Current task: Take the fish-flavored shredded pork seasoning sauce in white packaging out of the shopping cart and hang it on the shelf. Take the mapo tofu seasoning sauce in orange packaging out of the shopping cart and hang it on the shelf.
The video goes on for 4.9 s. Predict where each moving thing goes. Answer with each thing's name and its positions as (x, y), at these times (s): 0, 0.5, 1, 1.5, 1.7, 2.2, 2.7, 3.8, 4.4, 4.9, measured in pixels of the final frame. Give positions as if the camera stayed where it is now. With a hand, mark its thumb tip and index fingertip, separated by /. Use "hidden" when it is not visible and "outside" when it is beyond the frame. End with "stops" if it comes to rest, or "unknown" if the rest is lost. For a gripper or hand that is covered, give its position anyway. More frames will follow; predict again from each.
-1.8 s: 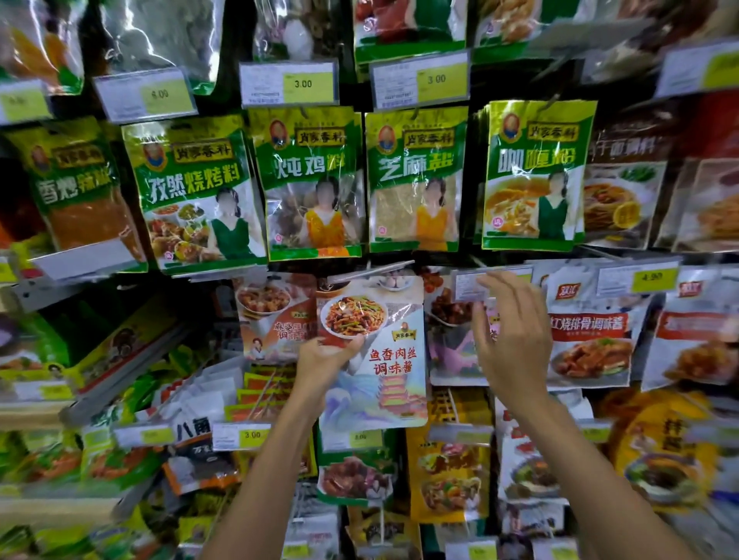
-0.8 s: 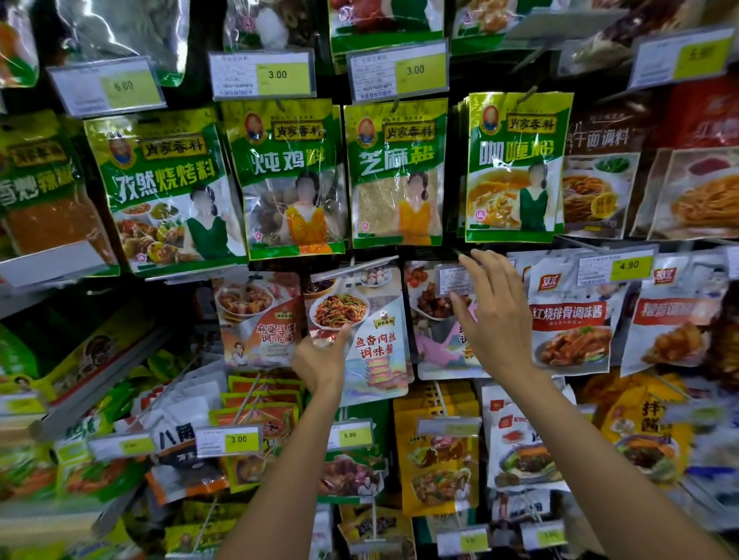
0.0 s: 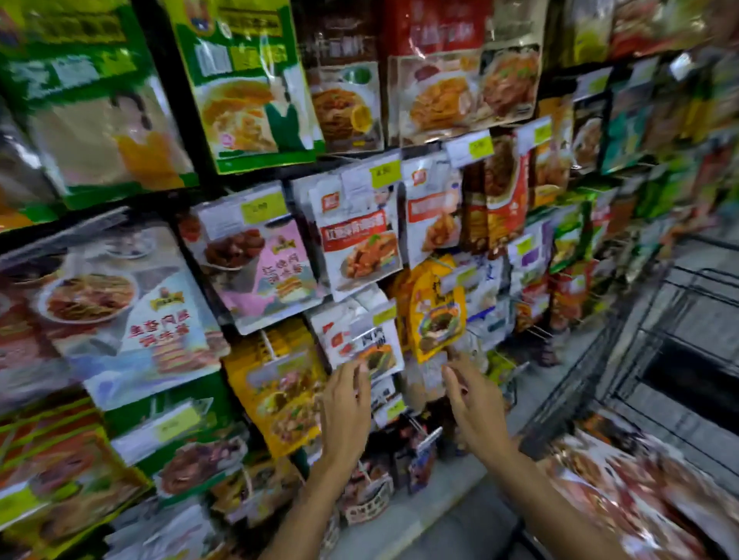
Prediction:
orange mapo tofu sauce packet: hidden (640, 547) (640, 547) (645, 550) (643, 554) (651, 539) (689, 510) (369, 351) outside outside
orange mapo tofu sauce packets: hidden (561, 497) (561, 497) (564, 502) (564, 503) (569, 503) (587, 464) (244, 399) outside outside
left hand: (364, 365)/(371, 367) (588, 461)/(590, 475) (618, 448)/(618, 452) (574, 483)/(554, 451) (572, 485)/(555, 458) (580, 490)/(577, 468) (592, 461)/(585, 452) (244, 412)/(227, 439) outside outside
right hand: (446, 372)/(441, 375) (673, 499)/(661, 500) (707, 521)/(696, 529) outside outside (645, 556)/outside (682, 527)/(688, 535) (378, 368)/(377, 359) (3, 454)/(22, 462) outside

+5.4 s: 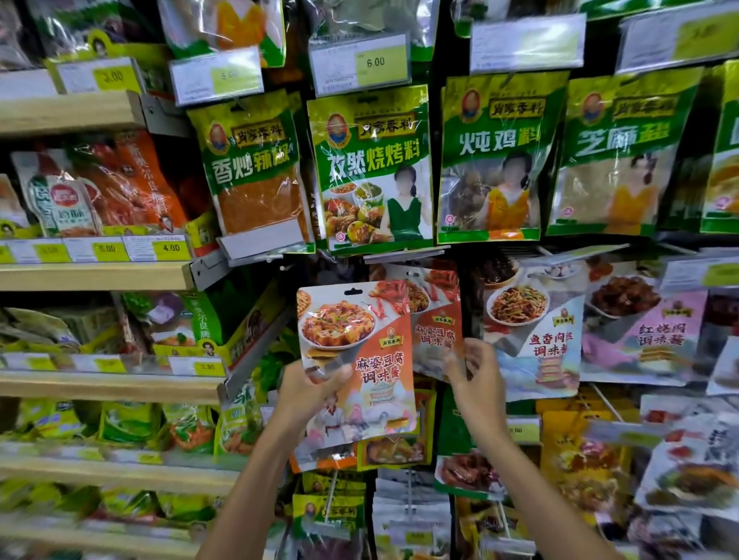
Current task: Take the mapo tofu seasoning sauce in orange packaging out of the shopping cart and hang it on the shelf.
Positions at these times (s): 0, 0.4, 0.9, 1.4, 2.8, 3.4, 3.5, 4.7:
orange mapo tofu sauce packet: (425, 321) (415, 273) hidden hidden hidden hidden hidden hidden
orange mapo tofu sauce packets: (358, 360) (405, 360) (410, 340) (412, 337) (411, 323) stops
left hand: (350, 368)/(346, 363) (400, 366)/(395, 359) (304, 198)/(304, 190) (353, 65)/(342, 29) (368, 78)/(356, 30) (492, 262)/(492, 238) (559, 335)/(553, 313) outside
right hand: (445, 352)/(458, 340) (425, 341)/(422, 344) (425, 319)/(424, 325) (425, 313)/(424, 321) (429, 308)/(440, 323) (543, 341)/(538, 332) (621, 384)/(609, 374) outside

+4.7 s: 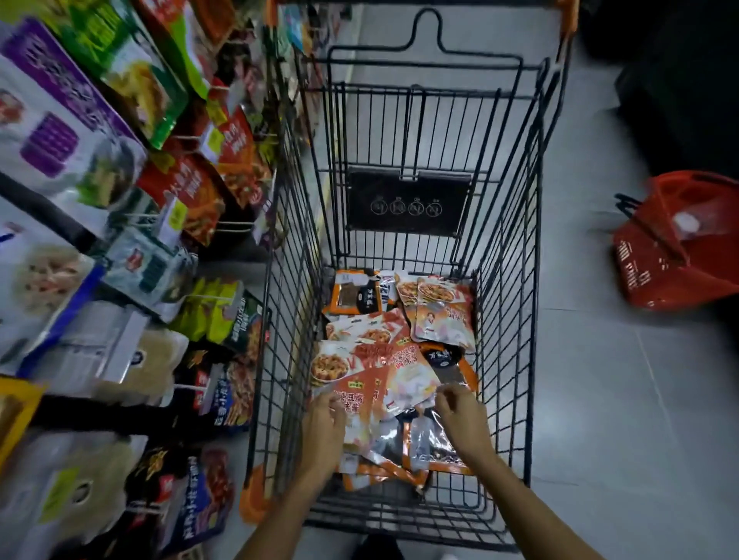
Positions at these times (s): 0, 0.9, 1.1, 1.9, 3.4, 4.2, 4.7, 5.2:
orange mapo tofu sauce packet: (398, 375) (409, 385) (416, 383) (426, 379) hidden hidden hidden hidden
orange mapo tofu sauce packets: (344, 390) (373, 391) (375, 391) (363, 387) hidden hidden hidden hidden
left hand: (337, 401)/(339, 391) (371, 396)/(337, 368) (377, 393)/(337, 369) (362, 388)/(343, 383) unknown
right hand: (437, 394)/(431, 395) (419, 392)/(416, 399) (424, 390)/(421, 395) (420, 379)/(424, 387) unknown

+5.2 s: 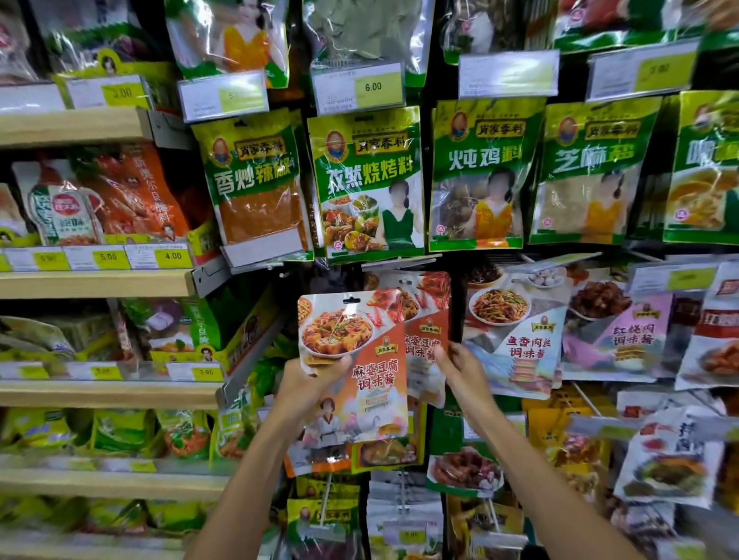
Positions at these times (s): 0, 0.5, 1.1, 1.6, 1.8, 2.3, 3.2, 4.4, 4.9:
orange mapo tofu sauce packet: (418, 329) (409, 279) hidden hidden hidden hidden hidden hidden hidden
orange mapo tofu sauce packets: (353, 366) (396, 360) (408, 337) (409, 337) (411, 334) (408, 330) (409, 327) hidden hidden
left hand: (351, 358)/(347, 363) (396, 354)/(388, 336) (311, 213)/(313, 207) (370, 98)/(361, 56) (371, 99)/(363, 58) (372, 99)/(363, 55) (411, 174)/(415, 154) outside outside
right hand: (433, 344)/(432, 337) (413, 326)/(420, 334) (416, 305)/(432, 321) (414, 305)/(426, 315) (416, 303)/(429, 319) (413, 294)/(434, 316) (490, 314)/(488, 305) outside outside

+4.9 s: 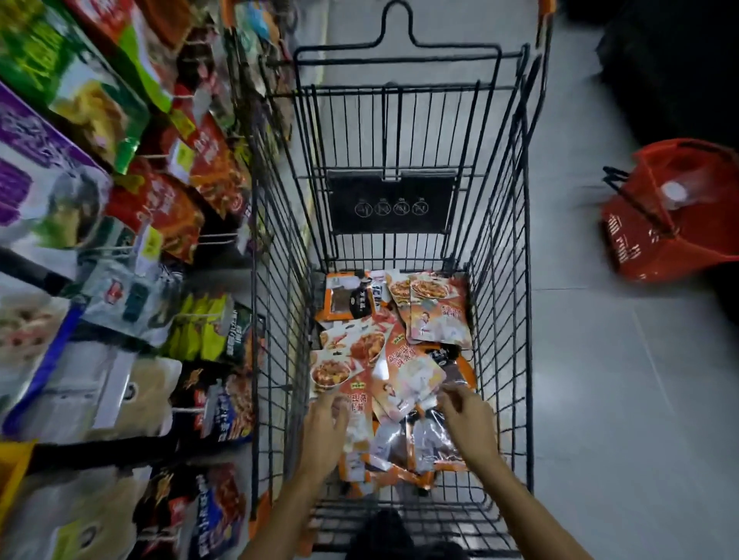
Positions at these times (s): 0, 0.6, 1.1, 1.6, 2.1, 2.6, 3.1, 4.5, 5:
orange mapo tofu sauce packet: (398, 367) (390, 369) (422, 397) (425, 394) (423, 391) (423, 361) outside hidden hidden
orange mapo tofu sauce packets: (341, 395) (344, 394) (358, 394) (360, 397) (357, 398) (325, 386) outside hidden hidden
left hand: (343, 400)/(345, 390) (343, 406)/(324, 389) (366, 403)/(323, 390) (361, 409)/(343, 412) (359, 404)/(345, 409) (324, 399)/(308, 413) unknown
right hand: (441, 394)/(438, 387) (407, 372)/(426, 359) (437, 422)/(446, 424) (424, 409)/(433, 407) (419, 408)/(428, 400) (418, 382)/(431, 372) outside unknown

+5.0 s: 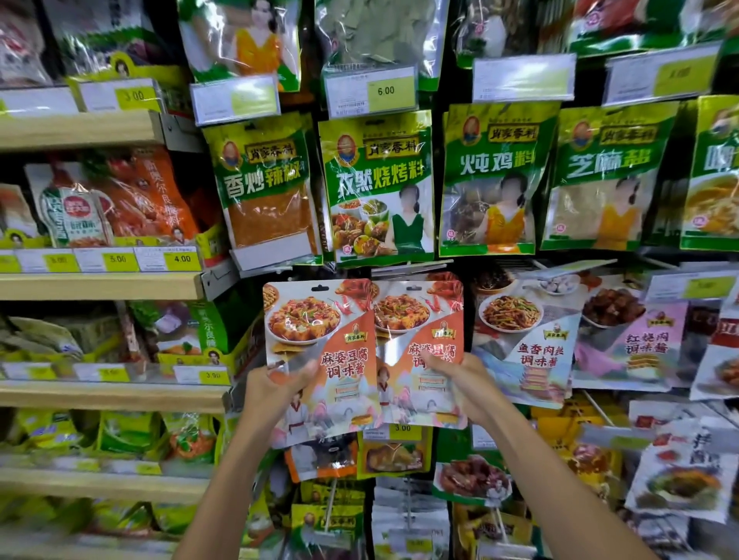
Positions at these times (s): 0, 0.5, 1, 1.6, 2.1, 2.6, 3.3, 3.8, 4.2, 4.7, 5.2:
orange mapo tofu sauce packet: (418, 350) (432, 338) (432, 338) hidden hidden hidden hidden hidden hidden hidden hidden
orange mapo tofu sauce packets: (323, 360) (352, 364) (417, 382) (422, 362) (421, 358) (418, 352) (412, 338) (412, 338) hidden hidden hidden
left hand: (319, 363)/(312, 372) (348, 371)/(342, 381) (351, 333)/(350, 348) (374, 103)/(360, 53) (384, 104)/(370, 60) (385, 103)/(372, 55) (376, 102)/(362, 59) (594, 353)/(590, 349) outside outside outside
right hand: (416, 353)/(421, 349) (454, 364)/(471, 354) (428, 369)/(430, 372) (429, 351)/(431, 356) (429, 344)/(431, 346) (428, 340)/(432, 340) (442, 346)/(453, 344) (681, 450)/(662, 456) outside outside outside

